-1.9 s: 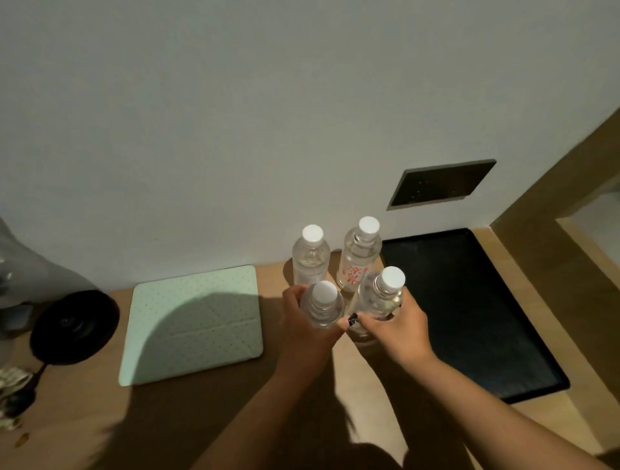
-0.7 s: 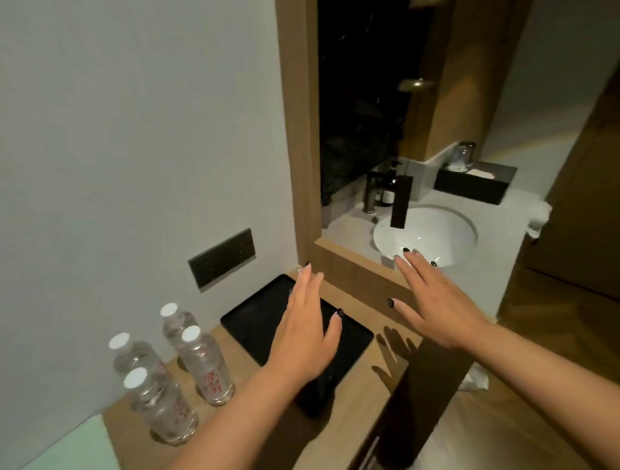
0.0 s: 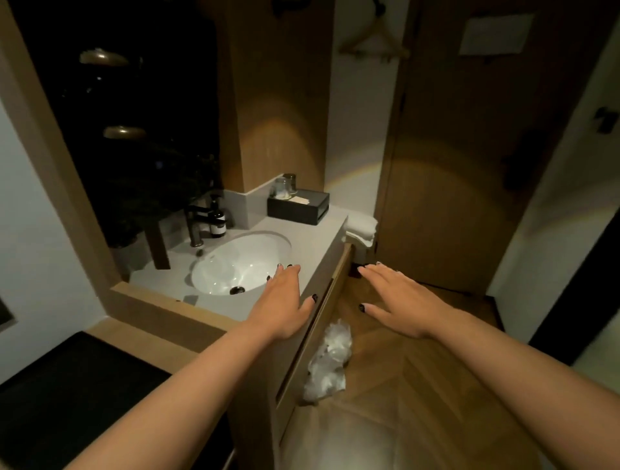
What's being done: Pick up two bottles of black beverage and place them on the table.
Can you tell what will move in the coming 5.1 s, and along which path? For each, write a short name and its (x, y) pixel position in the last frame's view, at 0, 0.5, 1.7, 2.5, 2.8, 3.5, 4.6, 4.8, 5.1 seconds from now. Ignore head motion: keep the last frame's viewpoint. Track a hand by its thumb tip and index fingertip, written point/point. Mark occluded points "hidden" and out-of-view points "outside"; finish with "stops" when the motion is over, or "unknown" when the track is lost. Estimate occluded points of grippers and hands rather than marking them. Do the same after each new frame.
black beverage bottle: hidden hidden hidden hidden hidden (322, 225) (331, 230) (333, 230) (334, 226)
left hand: (314, 293)/(297, 260) (343, 257)/(333, 235) (385, 197)/(374, 191) (342, 197)/(331, 197) (335, 197)/(327, 198) (326, 224)/(316, 225) (327, 226)/(323, 227) (327, 227)/(322, 229) (324, 237)/(315, 239)
right hand: (360, 302)/(357, 262) (376, 261)/(381, 239) (411, 189)/(412, 183) (364, 185)/(361, 183) (352, 185)/(347, 184) (332, 214)/(325, 214) (335, 239)/(325, 239) (339, 238)/(332, 239) (338, 233)/(334, 230)

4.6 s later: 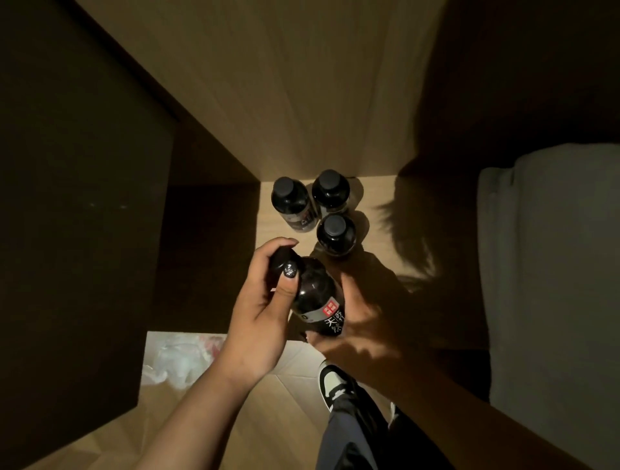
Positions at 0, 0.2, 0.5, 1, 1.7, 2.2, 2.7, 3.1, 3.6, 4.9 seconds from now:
black beverage bottle: (315, 294) (338, 298) (418, 287) (439, 299) hidden hidden hidden hidden hidden hidden
black beverage bottle: (336, 235) (336, 235) (339, 236) (337, 251) hidden hidden hidden hidden hidden outside
left hand: (294, 271)/(301, 245) (311, 267)/(316, 241) (354, 255)/(320, 224) (351, 252)/(326, 236) unknown
right hand: (299, 322)/(329, 266) (325, 339)/(337, 299) (386, 320)/(403, 293) (408, 327)/(419, 305) unknown

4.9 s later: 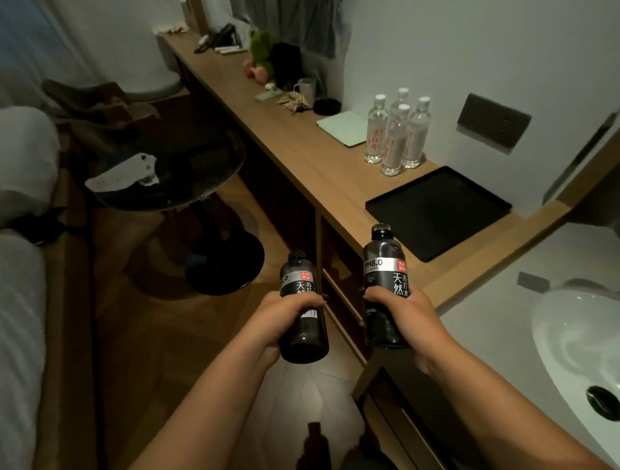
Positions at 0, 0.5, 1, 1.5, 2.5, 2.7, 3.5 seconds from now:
black beverage bottle: (386, 286) (383, 201) (380, 150) (377, 129) (382, 154) (380, 150) (331, 110)
black beverage bottle: (301, 307) (320, 217) (334, 163) (342, 141) (361, 147) (361, 141) (318, 107)
left hand: (326, 304)/(318, 296) (334, 191)/(330, 202) (337, 132)/(339, 147) (350, 127)/(344, 129) (364, 144)/(363, 133) (364, 139)/(364, 126) (358, 89)/(379, 67)
right hand: (360, 294)/(371, 282) (363, 201)/(370, 201) (366, 146)/(375, 151) (369, 132)/(375, 135) (368, 156)/(383, 153) (366, 154)/(388, 150) (369, 113)/(410, 98)

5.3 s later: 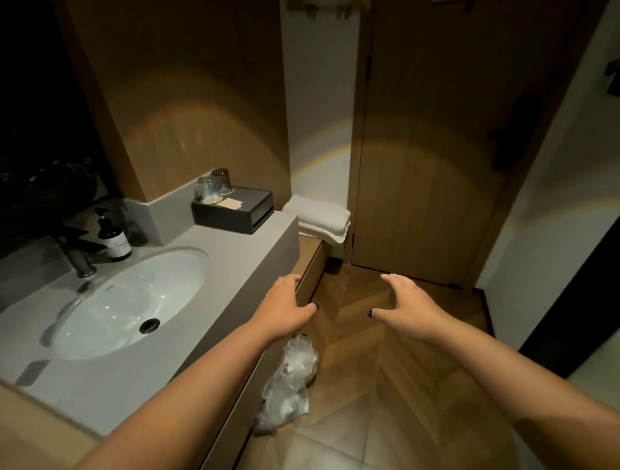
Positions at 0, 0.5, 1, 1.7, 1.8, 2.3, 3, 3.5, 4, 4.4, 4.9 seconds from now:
black beverage bottle: hidden hidden hidden (264, 249) (264, 249) (264, 249) (264, 249) (264, 249) (267, 249) (276, 237) (289, 235)
left hand: (317, 303)/(301, 273) (343, 219)/(332, 205) (366, 189)/(353, 180) (330, 184)/(318, 182) (321, 184)/(308, 183) (290, 189)/(277, 189) (275, 223)/(264, 229) (271, 242)/(256, 245) (271, 241)/(261, 244) (281, 223)/(273, 228) (275, 239)/(261, 242)
right hand: (366, 309)/(380, 270) (369, 220)/(376, 200) (387, 183)/(388, 170) (347, 173)/(345, 165) (338, 171)/(335, 165) (306, 173)/(301, 169) (283, 207)/(276, 207) (281, 234)/(276, 233) (283, 235)/(276, 233) (279, 234)/(275, 234) (292, 233)/(287, 231)

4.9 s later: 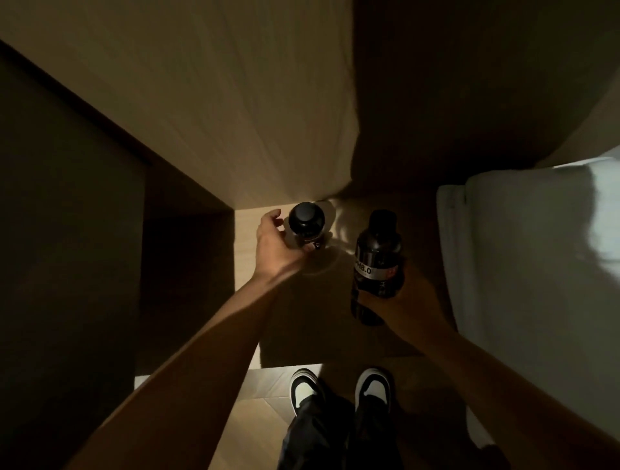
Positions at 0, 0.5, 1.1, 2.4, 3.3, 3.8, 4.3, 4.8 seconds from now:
black beverage bottle: (376, 268) (391, 262) hidden hidden hidden hidden hidden hidden
black beverage bottle: (306, 225) (299, 237) hidden hidden hidden hidden hidden hidden
right hand: (357, 295)/(370, 265) (373, 292)/(385, 253) unknown

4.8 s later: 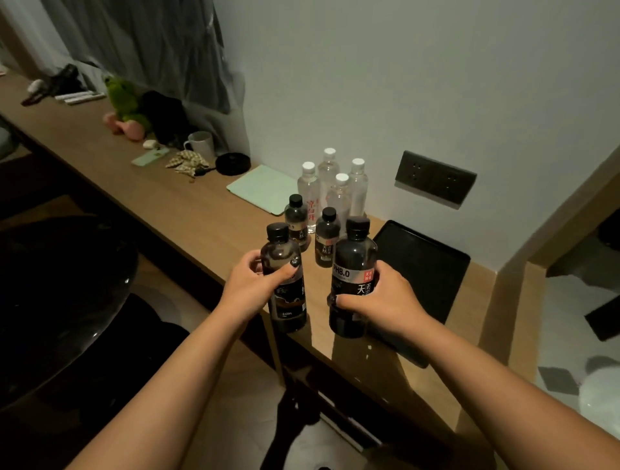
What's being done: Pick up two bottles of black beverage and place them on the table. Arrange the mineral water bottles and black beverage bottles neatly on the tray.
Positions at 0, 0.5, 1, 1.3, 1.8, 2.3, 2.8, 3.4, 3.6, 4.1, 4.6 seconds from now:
clear water bottle with white cap: (356, 188) (356, 188) (356, 188) (356, 188) (356, 188) (356, 188) (356, 188) (358, 190) (366, 172) (410, 141) (418, 183)
black beverage bottle: (353, 277) (302, 245) (296, 242) (297, 246) (297, 247) (297, 247) hidden hidden hidden hidden hidden
black beverage bottle: (284, 278) (264, 235) (272, 229) (274, 229) (276, 230) (276, 230) hidden hidden hidden hidden hidden
left hand: (296, 264)/(279, 249) (275, 241)/(272, 223) (272, 242)/(282, 220) (271, 243)/(279, 221) (295, 191)/(295, 166) (327, 155)/(328, 131) (341, 158)/(348, 149) (337, 148)/(349, 140) (350, 143)/(359, 123) (400, 144)/(406, 117) (395, 168)/(407, 142)
right hand: (333, 300)/(350, 268) (285, 260)/(309, 240) (282, 255)/(305, 245) (279, 257)/(310, 247) (331, 233)/(353, 214) (355, 163)/(369, 148) (351, 153)/(362, 144) (357, 161)/(358, 153) (372, 136)/(373, 126) (413, 87)/(425, 67) (421, 138)/(434, 133)

